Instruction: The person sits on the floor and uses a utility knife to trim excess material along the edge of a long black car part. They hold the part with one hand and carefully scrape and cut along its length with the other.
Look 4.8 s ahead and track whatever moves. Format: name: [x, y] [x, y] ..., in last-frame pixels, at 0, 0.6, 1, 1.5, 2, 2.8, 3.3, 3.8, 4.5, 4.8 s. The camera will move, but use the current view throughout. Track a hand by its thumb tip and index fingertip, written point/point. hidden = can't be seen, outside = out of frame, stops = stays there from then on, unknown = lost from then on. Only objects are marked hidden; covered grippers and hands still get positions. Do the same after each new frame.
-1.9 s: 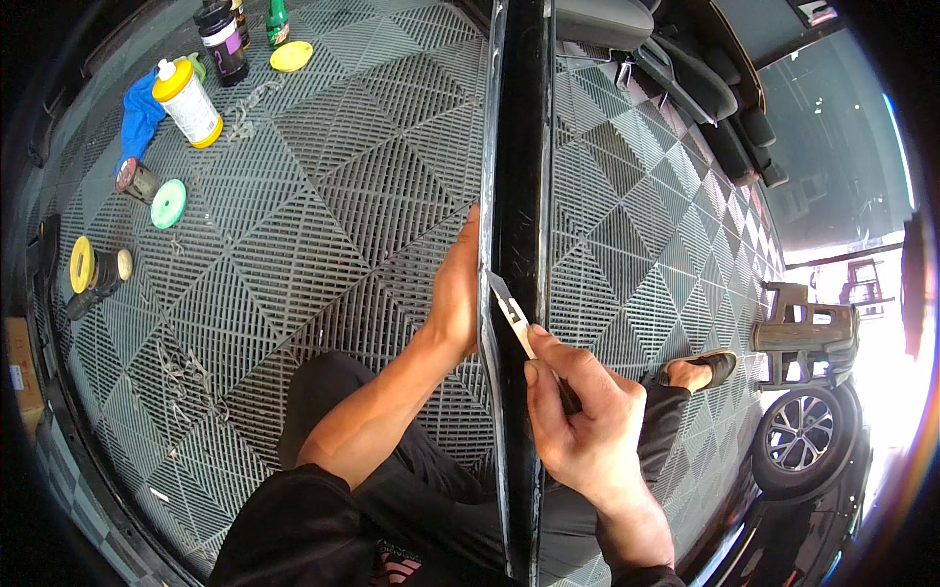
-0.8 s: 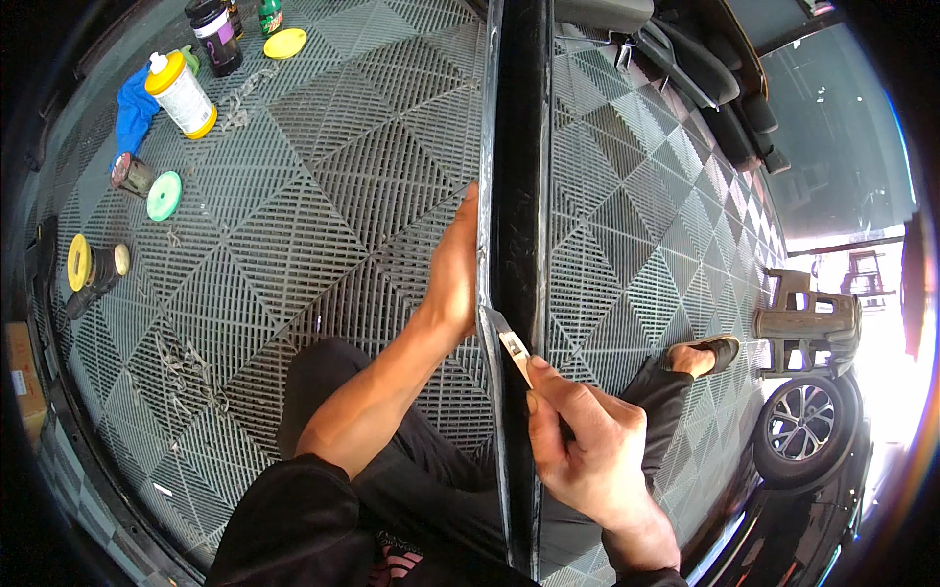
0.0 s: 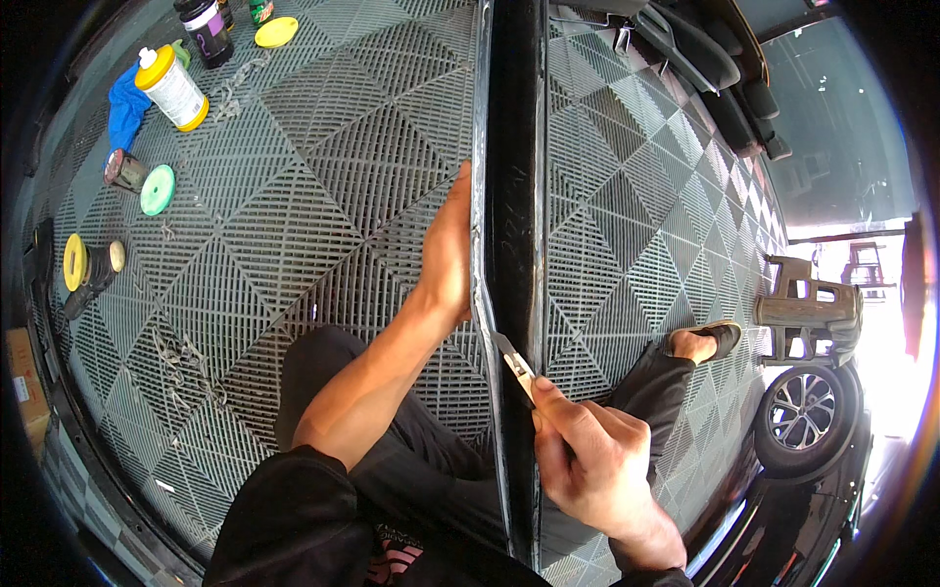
long black car trim part: [510, 235] [509, 239] [511, 236] [513, 236] [517, 234] [505, 255] [501, 240] [492, 255] [474, 266] [498, 270]
utility knife: [530, 387] [533, 419] [549, 362] [538, 349] [546, 351] [564, 380] [563, 383] [563, 387] [547, 387] [557, 382]
left hand: [461, 170]/[523, 186] [464, 165]/[524, 188] [460, 167]/[521, 180] [463, 167]/[520, 182] [464, 163]/[521, 180] [457, 178]/[501, 222] [458, 115]/[462, 136] [462, 237]/[447, 214] [445, 258]/[436, 227] [469, 278]/[455, 220]
right hand: [554, 421]/[546, 385] [556, 448]/[547, 418] [564, 395]/[567, 357] [550, 378]/[552, 337] [554, 375]/[559, 340] [542, 421]/[520, 322] [517, 404]/[511, 325] [513, 407]/[506, 332] [495, 400]/[494, 327] [507, 397]/[502, 323]

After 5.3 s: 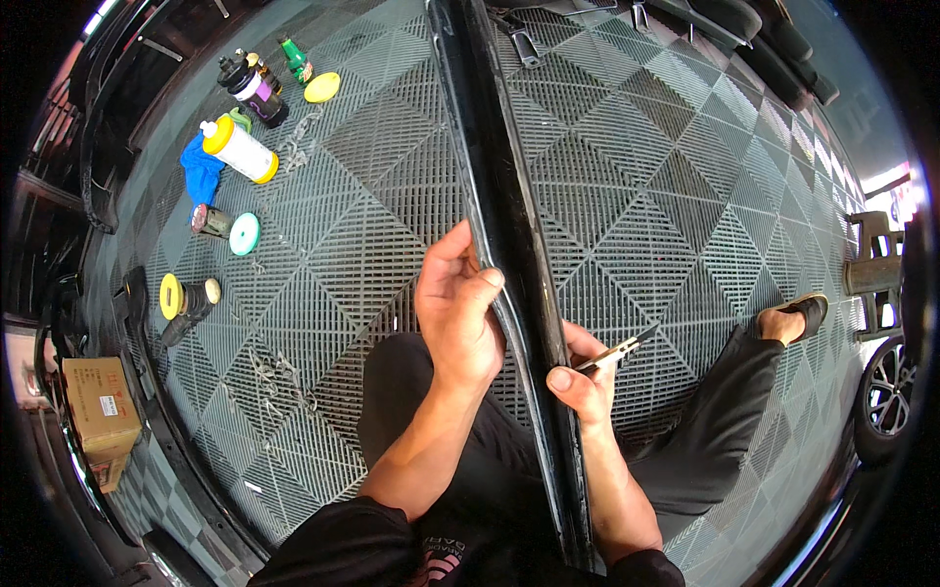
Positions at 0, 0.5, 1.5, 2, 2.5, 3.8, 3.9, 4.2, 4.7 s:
long black car trim part: [519, 257] [506, 256] [517, 257] [522, 255] [520, 255] [519, 260] [521, 260] [520, 253] [532, 241]
utility knife: [598, 362] [593, 362] [599, 360] [602, 355] [601, 353] [598, 348] [598, 349] [597, 341] [611, 331]
left hand: [489, 276]/[474, 224] [480, 265]/[467, 228] [486, 277]/[478, 238] [483, 260]/[485, 249] [490, 277]/[487, 250] [484, 274]/[487, 282] [484, 278]/[488, 284] [493, 282]/[491, 272] [445, 308]/[463, 309]
right hand: [547, 376]/[544, 309] [542, 376]/[545, 306] [548, 374]/[545, 305] [550, 369]/[546, 303] [552, 369]/[543, 302] [545, 361]/[540, 299] [544, 362]/[539, 299] [544, 355]/[538, 296] [559, 342]/[554, 299]

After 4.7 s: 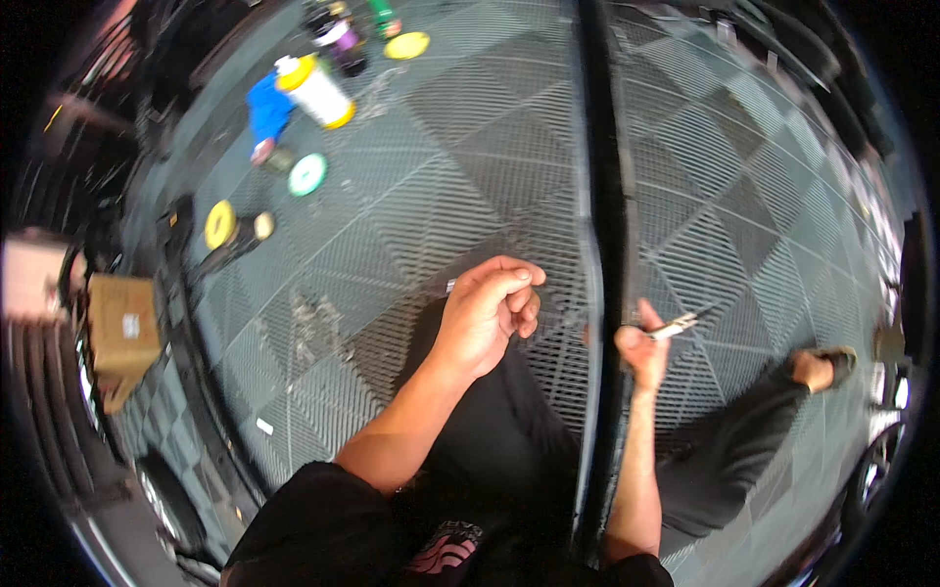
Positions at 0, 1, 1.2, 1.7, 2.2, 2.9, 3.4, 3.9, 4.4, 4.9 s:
long black car trim part: [608, 227] [570, 221] [584, 225] [598, 227] [596, 224] [600, 230] stops
utility knife: [667, 332] [633, 324] [642, 299] [621, 279] [613, 272] [611, 277] [609, 281] [608, 281] [607, 292] [608, 300]
left hand: [519, 274]/[537, 278] [529, 147]/[577, 161] [565, 163]/[593, 185] [563, 153]/[604, 175] [562, 152]/[602, 170] stops
right hand: [617, 331]/[618, 290] [593, 317]/[579, 291] [642, 305]/[642, 300] [631, 297]/[632, 271] [624, 290]/[620, 260] [632, 300]/[625, 277] [628, 306]/[621, 280] [623, 302]/[619, 280] [624, 317]/[619, 293] [624, 326]/[619, 302]

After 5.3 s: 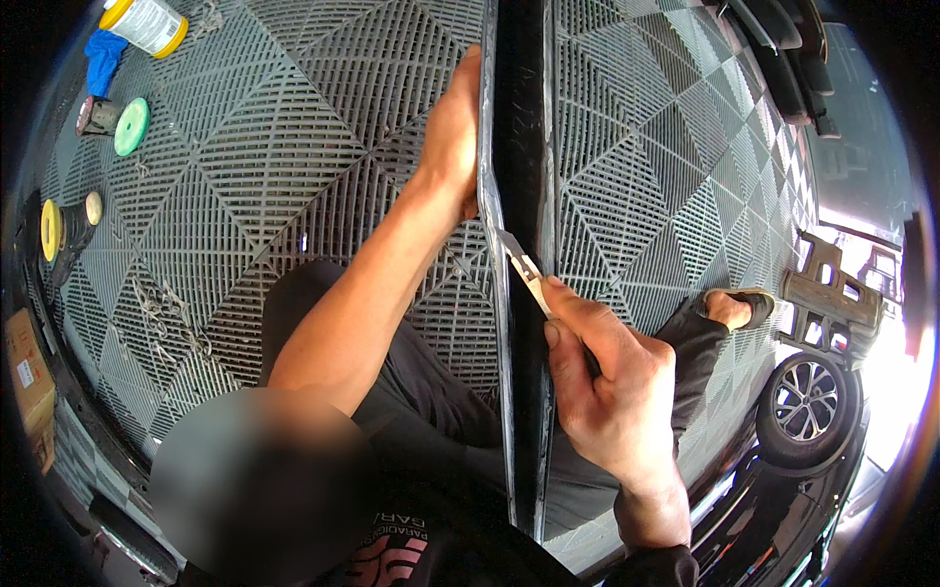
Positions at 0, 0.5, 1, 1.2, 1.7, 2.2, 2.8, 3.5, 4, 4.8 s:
utility knife: [539, 295] [540, 313] [552, 341] [577, 300] [545, 278] [544, 277] [567, 259] [560, 250] [553, 220] [542, 219]
left hand: [485, 49]/[527, 68] [475, 49]/[531, 77] [470, 48]/[533, 77] stops
right hand: [565, 334]/[558, 297] [565, 352]/[559, 314] [577, 376]/[571, 336] [590, 332]/[589, 283] [555, 311]/[557, 258] [557, 308]/[558, 253] [567, 269]/[590, 319] [573, 264]/[570, 234] [564, 234]/[589, 224] [564, 233]/[554, 198]

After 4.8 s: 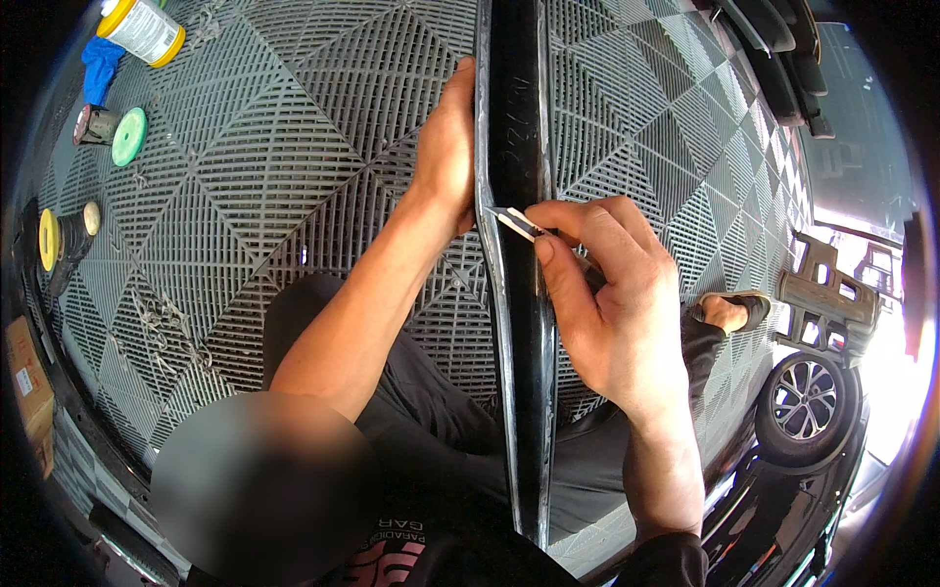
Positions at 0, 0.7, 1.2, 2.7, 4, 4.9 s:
long black car trim part: [514, 182] [515, 182] [513, 184] [514, 195] stops
utility knife: [539, 235] [547, 252] [535, 246] [535, 267] [531, 292] [561, 285]
right hand: [561, 248]/[551, 214] [562, 268]/[564, 242] [556, 270]/[550, 234] [565, 292]/[553, 256] [563, 318]/[552, 288] [577, 310]/[570, 276]

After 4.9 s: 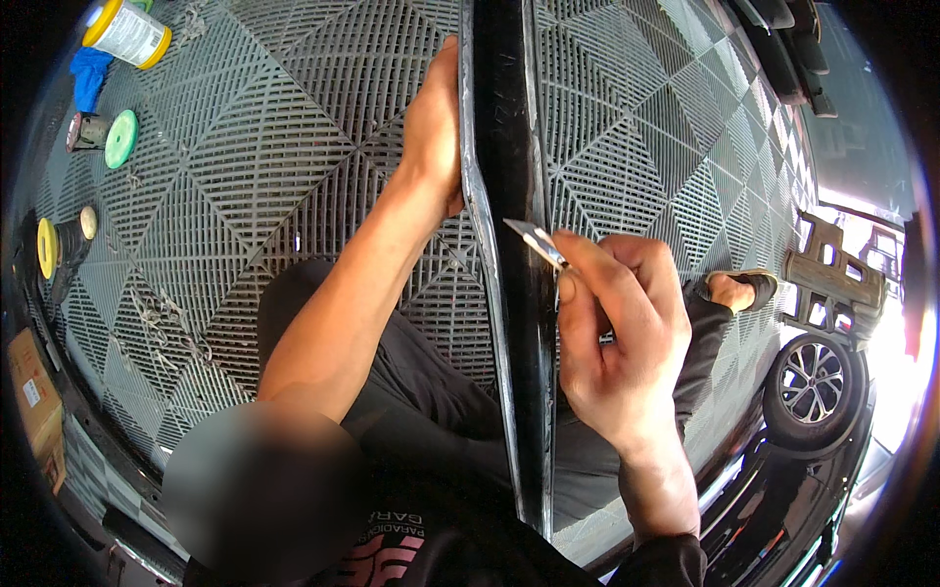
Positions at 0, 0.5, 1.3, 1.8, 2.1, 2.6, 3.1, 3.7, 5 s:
utility knife: [558, 258] [527, 224] [524, 226] [530, 219] [526, 217] [518, 218] [521, 218] [519, 226] [519, 258]
left hand: [450, 41]/[510, 63] [448, 39]/[516, 67] [450, 40]/[513, 69] [444, 40]/[516, 65] [452, 37]/[520, 68] [449, 38]/[516, 70] [454, 41]/[517, 71] [450, 37]/[514, 66] [453, 44]/[516, 90]
right hand: [576, 285]/[567, 248] [551, 250]/[541, 210] [552, 262]/[540, 222] [546, 229]/[552, 214] [540, 230]/[544, 219] [535, 231]/[543, 220] [538, 230]/[549, 223] [535, 243]/[549, 236] [540, 282]/[547, 271]

